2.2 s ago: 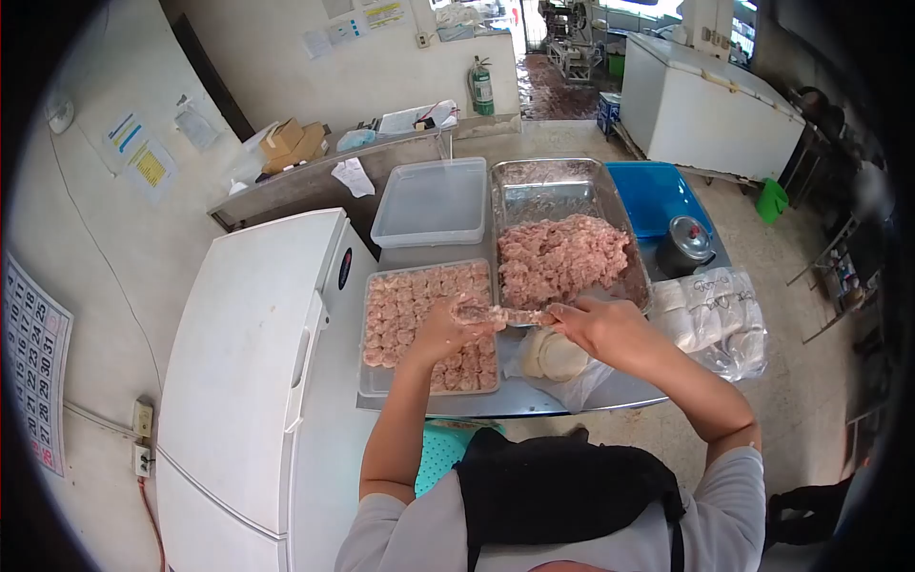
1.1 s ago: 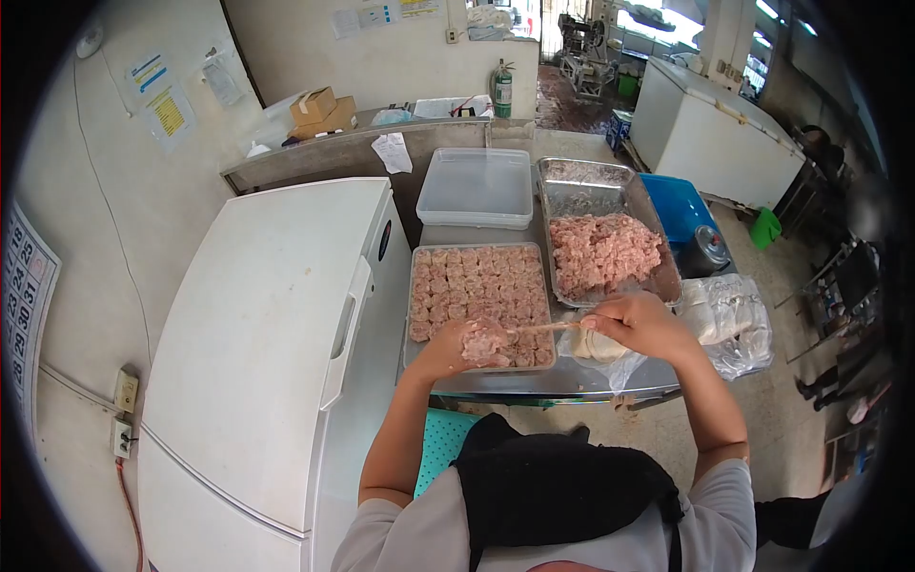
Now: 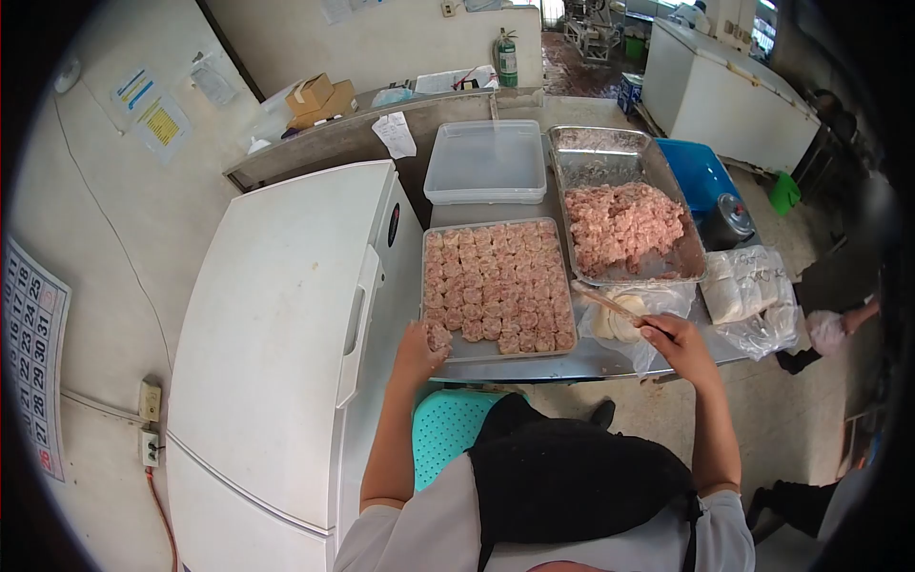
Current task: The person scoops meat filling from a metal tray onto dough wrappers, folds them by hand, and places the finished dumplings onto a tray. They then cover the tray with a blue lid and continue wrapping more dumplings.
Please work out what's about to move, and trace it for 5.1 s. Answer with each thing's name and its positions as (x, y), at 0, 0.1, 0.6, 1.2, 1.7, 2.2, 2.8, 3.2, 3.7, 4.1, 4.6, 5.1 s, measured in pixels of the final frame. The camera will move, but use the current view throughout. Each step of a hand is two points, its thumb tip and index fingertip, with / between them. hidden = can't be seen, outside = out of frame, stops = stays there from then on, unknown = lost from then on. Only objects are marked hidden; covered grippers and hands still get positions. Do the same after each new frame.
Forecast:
flat meat spreader stick: (612, 305) (622, 305) (645, 302) (691, 259) (684, 264) (676, 256) (642, 271) (638, 272) (678, 221) (683, 227) (663, 216) (672, 225)
meat dumpling in round wrapper: hidden hidden hidden (628, 317) (628, 317) (628, 317) (628, 317) (636, 318) (641, 260) (631, 245) (625, 211) (623, 221)
left hand: (452, 351)/(436, 320) (457, 346)/(435, 311) (463, 341)/(439, 298) (595, 327)/(593, 310) (642, 317)/(640, 308) (630, 338)/(623, 333) (631, 329)/(634, 315) (640, 315)/(639, 309) (639, 231)/(647, 238) (624, 232)/(629, 234) (593, 186)/(627, 184) (612, 184)/(629, 190)
right hand: (645, 333)/(642, 324) (655, 335)/(651, 330) (675, 328)/(671, 322) (713, 259)/(719, 260) (707, 263)/(707, 264) (695, 250)/(696, 253) (667, 268)/(671, 274) (661, 269)/(666, 275) (697, 229)/(686, 246) (703, 237)/(689, 253) (688, 242)/(682, 229) (708, 249)/(700, 233)

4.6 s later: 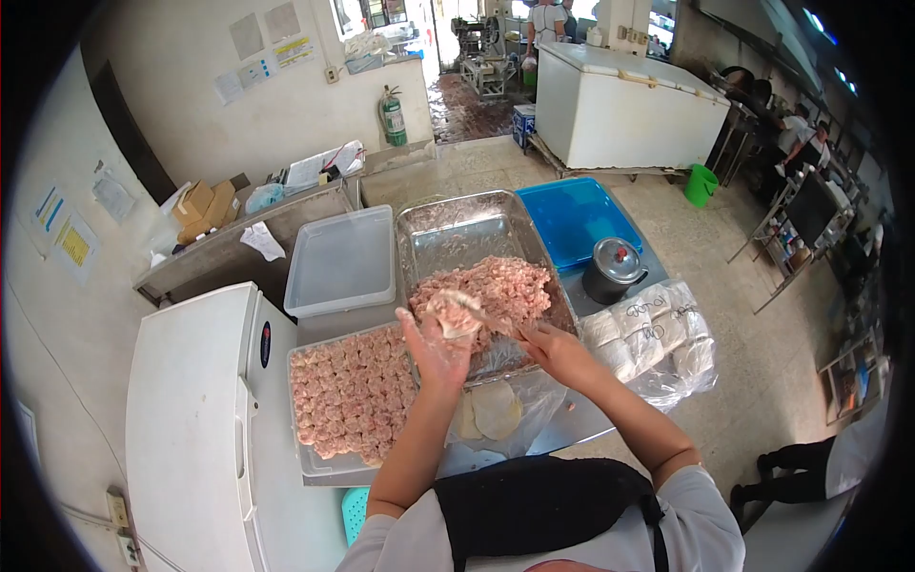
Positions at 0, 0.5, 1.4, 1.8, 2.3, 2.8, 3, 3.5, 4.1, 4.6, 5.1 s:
flat meat spreader stick: (489, 320) (496, 333) (529, 313) (543, 296) (545, 307) (453, 374) (461, 384) (449, 400) (476, 380) (555, 321) (559, 329)
meat dumpling in round wrapper: (455, 315) (455, 324) (461, 329) (473, 331) (466, 338) (347, 400) (314, 436) (345, 449) hidden hidden hidden
left hand: (397, 311)/(446, 290) (418, 304)/(453, 293) (498, 324)/(486, 311) (508, 331)/(493, 307) (503, 353)/(474, 318) (372, 417)/(350, 401) (327, 455)/(312, 437) (350, 465)/(327, 426) (355, 464)/(341, 433) (481, 424)/(481, 403) (491, 404)/(488, 404)
right hand: (524, 343)/(518, 328) (550, 347)/(540, 329) (567, 318)/(553, 307) (585, 308)/(569, 296) (588, 316)/(576, 304) (505, 390)/(498, 371) (497, 410)/(491, 395) (481, 433)/(476, 423) (507, 400)/(502, 398) (585, 315)/(588, 315) (584, 329)/(583, 328)

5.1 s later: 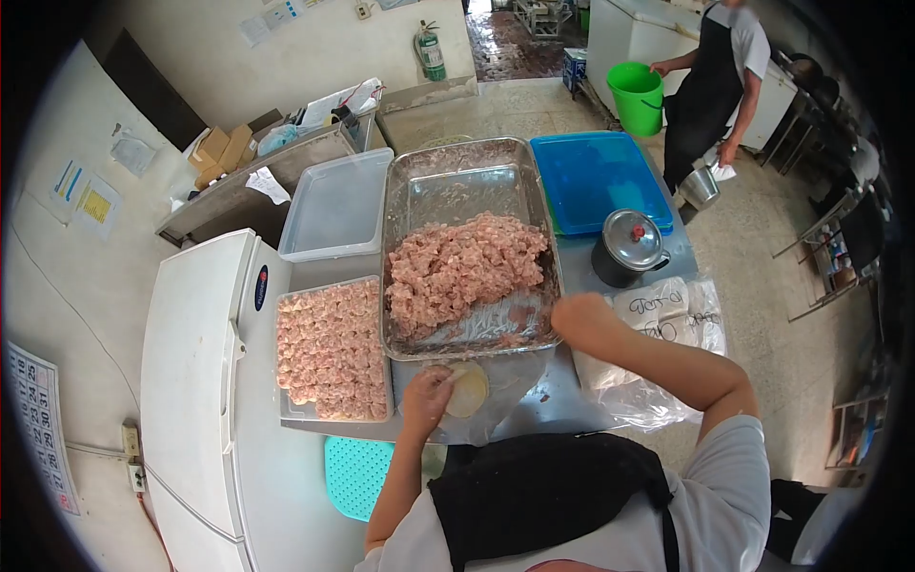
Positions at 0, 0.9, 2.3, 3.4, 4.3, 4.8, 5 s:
flat meat spreader stick: (540, 313) (441, 346) (428, 344) (493, 307) (470, 327) (344, 399) (316, 408)
meat dumpling in round wrapper: (465, 388) (330, 364) (350, 330) (457, 294) (432, 323) (322, 381) (302, 381)
left hand: (450, 381)/(448, 381) (310, 361)/(319, 347) (311, 326)/(336, 309) (484, 321)/(485, 290) (462, 346)/(454, 310) (346, 412)/(340, 374) (318, 409)/(313, 375)
right hand: (569, 320)/(570, 317) (471, 355)/(477, 357) (453, 341)/(465, 347) (551, 331)/(538, 313) (530, 347)/(523, 325) (398, 432)/(397, 404) (366, 437)/(363, 413)

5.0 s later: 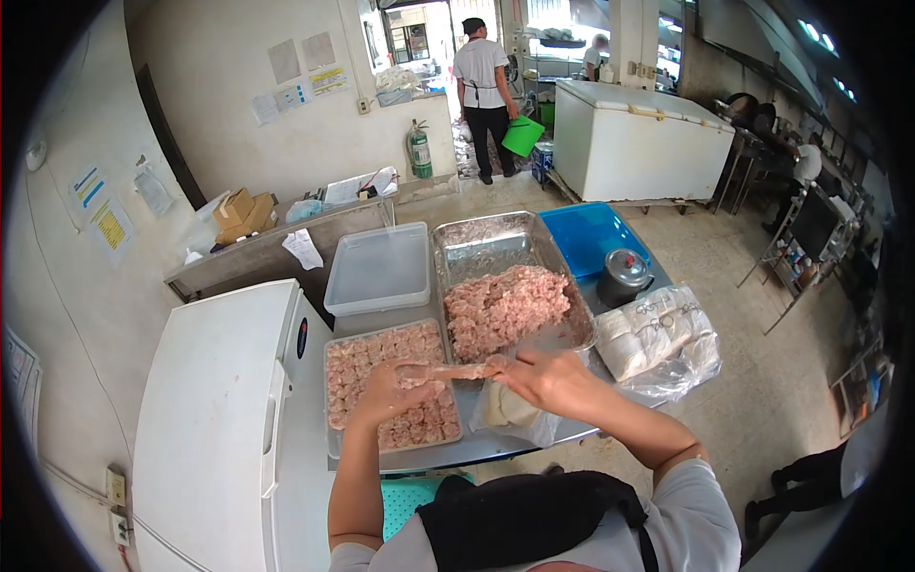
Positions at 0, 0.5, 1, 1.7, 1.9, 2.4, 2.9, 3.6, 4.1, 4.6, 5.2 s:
flat meat spreader stick: (455, 372) (407, 400) (477, 371) (501, 375) (495, 366) (519, 351) (554, 319) (548, 332) (536, 324) (540, 345) (532, 309)
meat dumpling in round wrapper: (412, 375) (341, 404) (327, 424) (335, 426) (334, 429) hidden hidden hidden hidden hidden hidden
meat dumpling in round wrapper: hidden hidden hidden hidden hidden (522, 400) (522, 400) (522, 400) (522, 400) (522, 391) (487, 319)
left hand: (438, 390)/(422, 368) (361, 418)/(346, 396) (338, 442)/(318, 415) (338, 440)/(329, 416) (341, 442)/(330, 414) (352, 440)/(337, 410) (369, 431)/(352, 410) (512, 402)/(509, 388) (506, 402)/(496, 389) (515, 392)/(512, 390) (485, 313)/(494, 307)
right hand: (507, 384)/(501, 365) (453, 413)/(446, 397) (514, 402)/(513, 395) (528, 402)/(526, 395) (525, 398)/(524, 391) (551, 375)/(547, 370) (583, 330)/(579, 333) (572, 321)/(574, 324) (557, 324)/(560, 324) (554, 337)/(566, 336) (555, 315)/(544, 323)

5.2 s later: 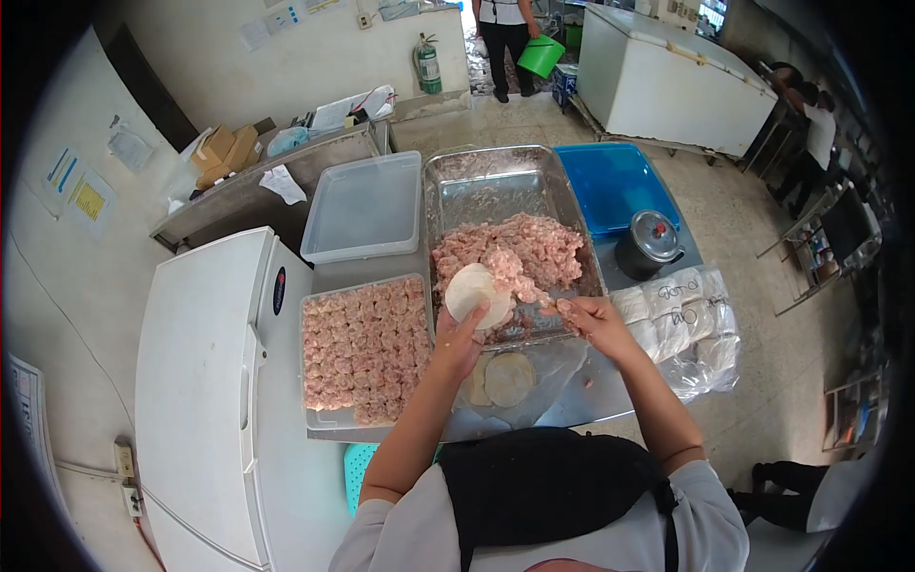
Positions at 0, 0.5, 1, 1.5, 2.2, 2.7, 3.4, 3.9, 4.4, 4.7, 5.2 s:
flat meat spreader stick: (532, 293) (554, 298) (568, 283) (568, 286) (581, 266) (527, 313) (381, 410) (384, 418) (493, 397) (514, 392) (541, 330)
meat dumpling in round wrapper: (476, 296) (480, 291) (497, 274) (525, 292) (509, 285) (463, 317) (362, 379) (326, 391) (335, 409) hidden hidden
left hand: (472, 295)/(486, 283) (427, 280)/(466, 260) (465, 255)/(496, 239) (560, 302)/(550, 267) (534, 294)/(509, 256) (495, 338)/(466, 293) (382, 410)/(376, 373) (343, 423)/(336, 396) (340, 425)/(327, 396) (351, 418)/(333, 383) (353, 421)/(340, 393)
right hand: (561, 308)/(545, 312) (578, 311)/(575, 297) (604, 289)/(595, 278) (612, 297)/(596, 288) (623, 274)/(616, 266) (572, 326)/(567, 310) (435, 436)/(438, 416) (424, 439)/(420, 419) (517, 434)/(516, 424) (533, 420)/(531, 411) (566, 332)/(575, 331)

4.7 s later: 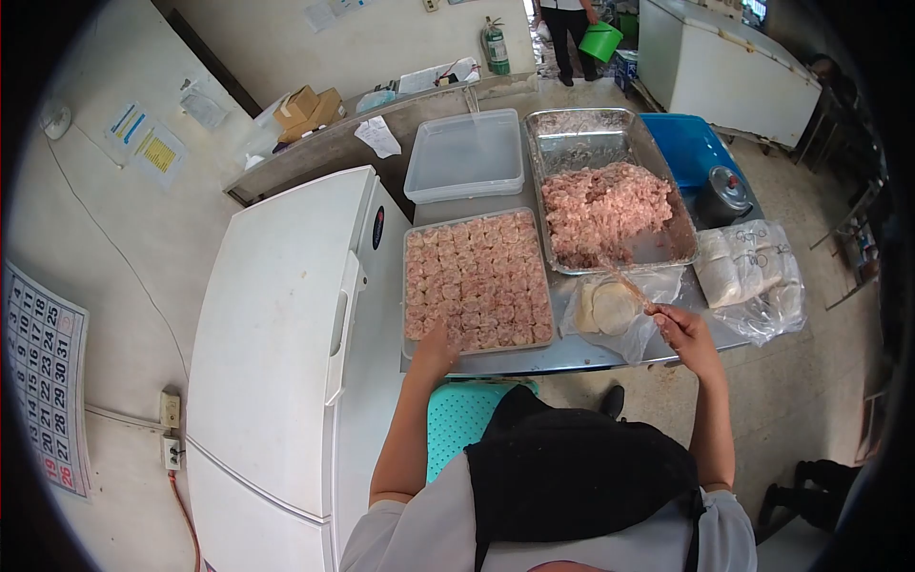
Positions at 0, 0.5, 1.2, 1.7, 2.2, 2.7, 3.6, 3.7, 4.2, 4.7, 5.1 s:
flat meat spreader stick: (638, 293) (649, 249) (623, 257) (633, 199) (625, 207) (657, 194) (677, 203) (686, 199) (670, 203) (589, 251) (529, 286)
meat dumpling in round wrapper: (616, 306) (616, 306) (620, 296) (606, 223) (587, 202) (609, 189) (620, 202) (637, 203) (609, 209) (535, 250) (479, 283)
left hand: (457, 342)/(442, 305) (463, 343)/(451, 314) (627, 299)/(624, 298) (587, 204)/(591, 199) (547, 173)/(583, 175) (635, 200)/(611, 167) (649, 211)/(628, 194) (665, 212)/(649, 186) (640, 222)/(614, 202) (571, 273)/(551, 248) (507, 306)/(490, 266)
right hand: (657, 318)/(650, 315) (671, 251)/(676, 254) (639, 253)/(644, 261) (661, 210)/(655, 227) (662, 222)/(659, 213) (692, 207)/(683, 210) (699, 216)/(694, 207) (714, 211)/(704, 203) (708, 215)/(700, 206) (645, 261)/(642, 246) (580, 309)/(577, 294)

